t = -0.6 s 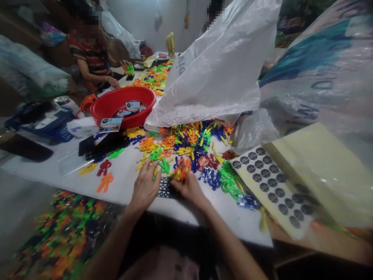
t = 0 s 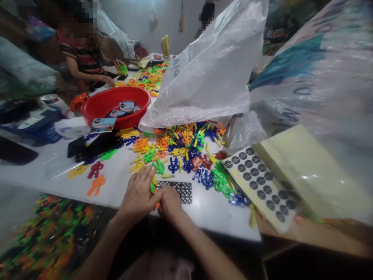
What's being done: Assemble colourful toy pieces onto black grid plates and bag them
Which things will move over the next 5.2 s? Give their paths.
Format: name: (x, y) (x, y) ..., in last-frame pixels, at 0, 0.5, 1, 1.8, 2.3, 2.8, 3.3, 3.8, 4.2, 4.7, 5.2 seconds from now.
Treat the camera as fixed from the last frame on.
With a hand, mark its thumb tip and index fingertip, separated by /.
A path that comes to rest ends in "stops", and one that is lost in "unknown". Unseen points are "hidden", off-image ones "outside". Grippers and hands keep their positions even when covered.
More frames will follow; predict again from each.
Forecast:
black grid plate: (173, 192) (169, 191) (167, 190) (176, 199) (170, 200) (165, 202) (168, 200) (164, 201) stops
orange toy figure: (159, 201) (151, 190) (151, 190) hidden hidden hidden hidden (141, 207) stops
yellow toy figure: hidden hidden (179, 169) (159, 187) (154, 190) (152, 189) (151, 189) (146, 191) stops
blue toy figure: hidden hidden hidden hidden (184, 160) (172, 183) (155, 182) (151, 185) stops
left hand: (160, 186)/(156, 169) (157, 184)/(157, 171) (158, 183)/(157, 169) (163, 184)/(162, 169) (157, 184)/(159, 174) (156, 181)/(157, 174) (154, 182)/(156, 173) (150, 167)/(151, 160) (169, 163)/(172, 158) (174, 167)/(179, 168) (169, 160)/(171, 161)
right hand: (156, 198)/(155, 197) (171, 152)/(170, 153) (183, 180)/(182, 174) (157, 191)/(154, 190) (184, 153)/(182, 156) (162, 188)/(160, 189) (159, 187)/(156, 186) (180, 167)/(178, 167) (185, 173)/(184, 170) (192, 173)/(190, 171) (188, 171)/(186, 168)

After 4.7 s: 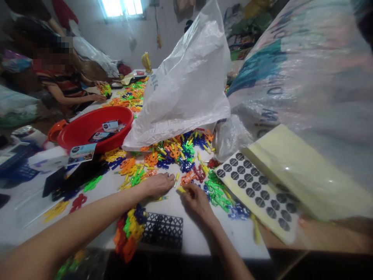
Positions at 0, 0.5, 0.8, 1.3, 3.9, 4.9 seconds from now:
blue toy figure: (169, 180) (161, 181) (150, 169) (148, 176) (174, 194) hidden
yellow toy peg: (181, 189) (176, 186) (166, 182) (162, 180) (161, 207) hidden
left hand: (165, 186)/(170, 186) (159, 179)/(161, 179) (158, 170)/(156, 173) (158, 177)/(155, 179) (47, 261)/(51, 236) (135, 201)/(138, 196)
right hand: (184, 191)/(182, 189) (179, 190)/(176, 187) (170, 186)/(168, 182) (166, 186)/(164, 187) (155, 215)/(160, 217) unknown

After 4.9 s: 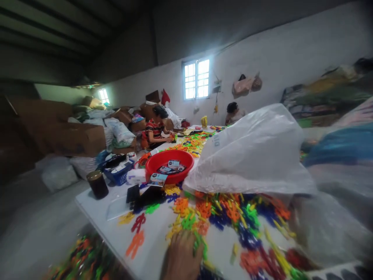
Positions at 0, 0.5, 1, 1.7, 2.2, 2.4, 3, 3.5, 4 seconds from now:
blue toy figure: hidden hidden hidden (193, 268) outside outside hidden hidden hidden
yellow toy peg: hidden hidden hidden hidden (219, 264) (216, 251) (223, 256) (230, 260) (226, 271)
green toy figure: hidden hidden hidden hidden hidden hidden hidden (219, 240) (227, 255)
left hand: (197, 245)/(197, 242) (200, 264)/(197, 249) (194, 267)/(201, 252) (198, 260)/(200, 240) (192, 226)/(195, 219) (188, 219)/(191, 214) (209, 238)/(214, 232) (200, 234)/(197, 215) (228, 261)/(229, 247)

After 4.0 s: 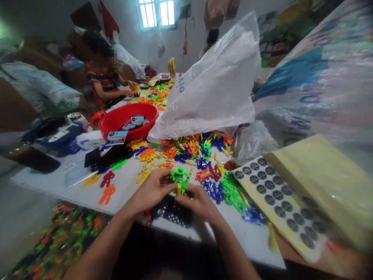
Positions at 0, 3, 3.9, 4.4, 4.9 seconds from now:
orange toy figure: hidden (169, 172) (169, 195) (176, 188) (183, 181)
left hand: (179, 183)/(182, 174) (159, 188)/(160, 188) (158, 187)/(159, 189) (158, 197)/(160, 196) (159, 194)/(160, 191)
right hand: (176, 196)/(177, 198) (183, 178)/(177, 179) (182, 195)/(184, 198) unknown

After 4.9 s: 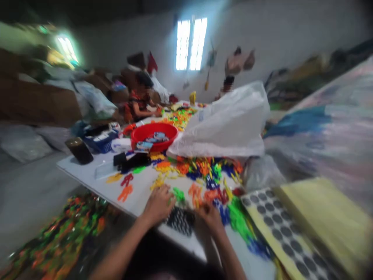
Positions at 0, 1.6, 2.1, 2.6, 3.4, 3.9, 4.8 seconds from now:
black grid plate: (178, 220) (172, 205) (172, 197) (170, 196) (176, 220) (175, 212) (175, 212)
left hand: (174, 200)/(174, 199) (166, 187)/(168, 188) unknown
right hand: (194, 211)/(198, 214) (175, 168)/(174, 166) (185, 191)/(186, 192) unknown

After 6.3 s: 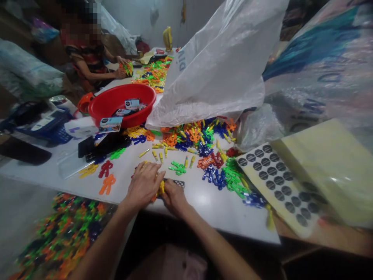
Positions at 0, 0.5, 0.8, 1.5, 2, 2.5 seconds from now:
black grid plate: (174, 187) (180, 188) (164, 188) (162, 184) (164, 186) (161, 187)
yellow toy figure: (162, 187) (167, 185) (162, 183) (150, 176) hidden hidden
orange toy figure: hidden hidden hidden (163, 145) (173, 166) (157, 170)
left hand: (163, 173)/(163, 166) (167, 181)/(163, 164) (158, 174)/(160, 165) (154, 171)/(155, 163) (159, 167)/(158, 158) (161, 169)/(160, 159)
right hand: (163, 191)/(161, 191) (163, 189)/(162, 189) (164, 179)/(162, 178) (176, 143)/(174, 143) (162, 175)/(161, 177) (157, 177)/(155, 172)

